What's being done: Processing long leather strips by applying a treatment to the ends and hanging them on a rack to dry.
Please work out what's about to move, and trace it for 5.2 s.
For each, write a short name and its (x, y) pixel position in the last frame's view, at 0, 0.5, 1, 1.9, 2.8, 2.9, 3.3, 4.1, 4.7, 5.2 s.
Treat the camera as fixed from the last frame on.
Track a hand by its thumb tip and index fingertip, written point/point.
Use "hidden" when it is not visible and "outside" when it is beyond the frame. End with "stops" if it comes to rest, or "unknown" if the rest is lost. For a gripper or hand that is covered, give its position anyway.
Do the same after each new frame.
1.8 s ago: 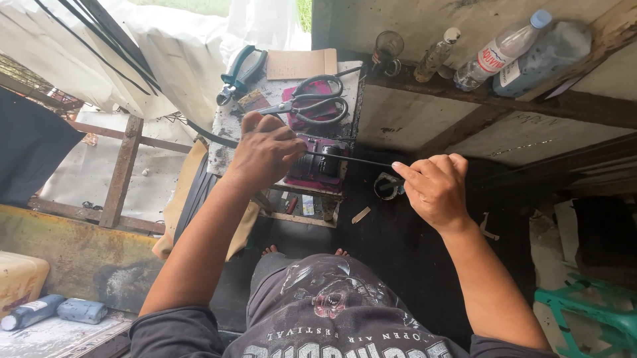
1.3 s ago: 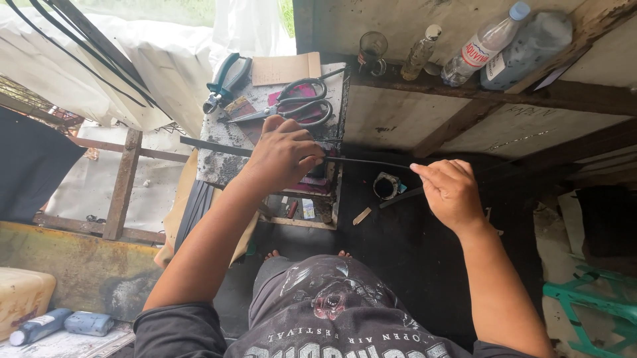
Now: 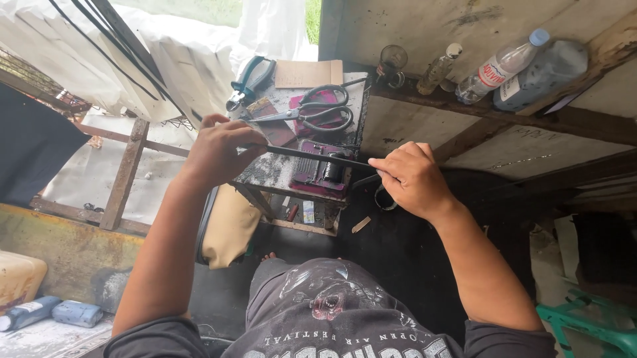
long black leather strip: (318, 157) (301, 154) (334, 160) (391, 167) (371, 172) (354, 166) (311, 154) (324, 158) (372, 167) (376, 167)
left hand: (265, 149)/(266, 144) (252, 144)/(251, 142) (281, 150)/(280, 149) (344, 163)/(344, 159) (338, 161)/(343, 155) (310, 156)/(315, 150) (253, 144)/(257, 141) (266, 149)/(265, 146) (314, 155)/(314, 153) (309, 154)/(308, 155)
right hand: (381, 169)/(372, 165) (365, 165)/(351, 162) (396, 172)/(382, 169) (442, 187)/(434, 180) (403, 178)/(391, 170) (399, 174)/(387, 168) (379, 166)/(367, 163) (388, 169)/(374, 167) (439, 183)/(424, 180) (450, 186)/(435, 182)

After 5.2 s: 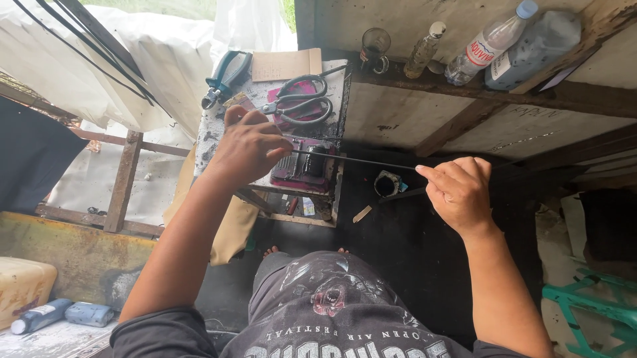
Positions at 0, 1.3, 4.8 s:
long black leather strip: (358, 160) (432, 188) outside
left hand: (288, 151)/(287, 152) (360, 165)/(362, 166) outside
right hand: (436, 175)/(420, 172) (513, 218)/(501, 208) outside

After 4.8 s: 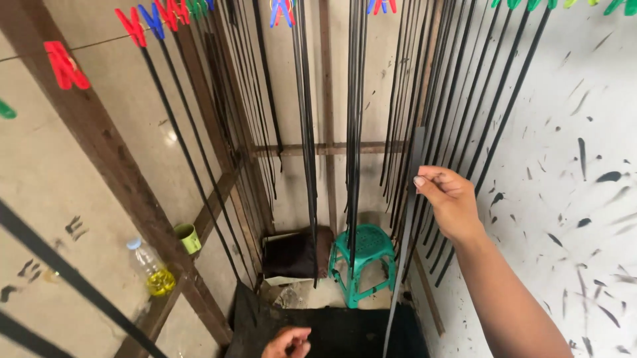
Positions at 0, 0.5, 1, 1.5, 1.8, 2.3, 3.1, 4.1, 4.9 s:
long black leather strip: (404, 244) (391, 197) (392, 159) (394, 143) (394, 131) (404, 127) (399, 118) (368, 121) (361, 131)
left hand: (308, 339)/(312, 330) (321, 231)/(318, 212) (369, 56)/(362, 29) (376, 17)/outside (364, 4)/outside outside outside outside outside
right hand: (420, 180)/(417, 174) (397, 141)/(395, 136) (397, 100)/(395, 93) (401, 81)/(400, 74) (397, 68)/(397, 57) (400, 62)/(398, 48) (397, 53)/(392, 39) (374, 116)/(365, 106) (373, 144)/(362, 134)

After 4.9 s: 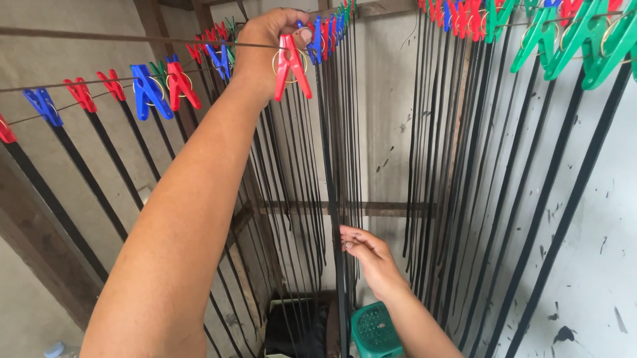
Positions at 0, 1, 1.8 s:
left hand: (308, 33)/(310, 21) (309, 24)/(319, 27) (282, 71)/(287, 56)

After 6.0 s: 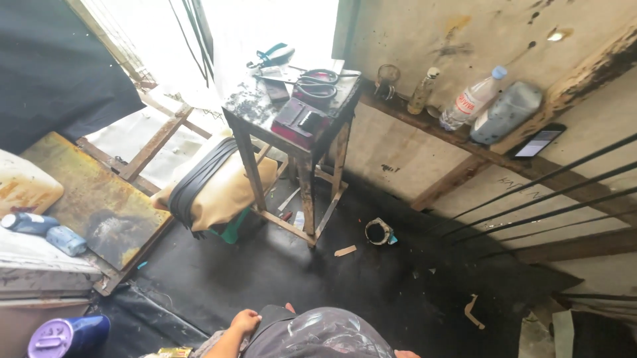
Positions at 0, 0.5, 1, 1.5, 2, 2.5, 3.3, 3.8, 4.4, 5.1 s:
long black leather strip: hidden hidden hidden hidden (215, 169) (211, 163) (218, 147) (241, 132) (236, 121) (244, 107)
left hand: (265, 314)/(260, 313) (252, 276)/(247, 278) (240, 254)/(237, 261) (204, 191)/(198, 191) (191, 185)/(190, 185) (205, 172)/(210, 173) (210, 147)/(214, 135) (209, 121)/(213, 116) (206, 110)/(207, 107) (197, 91)/(203, 87)

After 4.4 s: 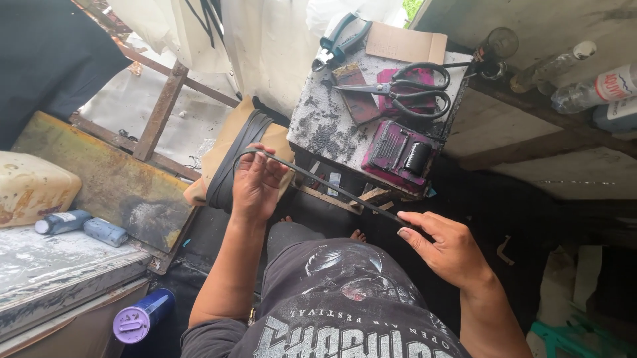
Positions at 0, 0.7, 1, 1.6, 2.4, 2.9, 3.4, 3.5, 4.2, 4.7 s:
long black leather strip: (309, 175) (321, 161) (327, 160) (323, 201) (259, 191) (256, 210) (270, 202) (264, 210) (290, 203) (285, 206)
left hand: (259, 154)/(259, 147) (243, 130)/(246, 116) (248, 129)/(248, 123) (175, 136)/(179, 125) (163, 132)/(156, 109) (172, 135)/(179, 114) (360, 244)/(370, 214) (372, 231)/(376, 217) (380, 220)/(385, 213) (384, 227)/(395, 222)
right hand: (403, 231)/(398, 215) (457, 235)/(463, 215) (464, 236)/(462, 221) (484, 257)/(480, 261) unknown

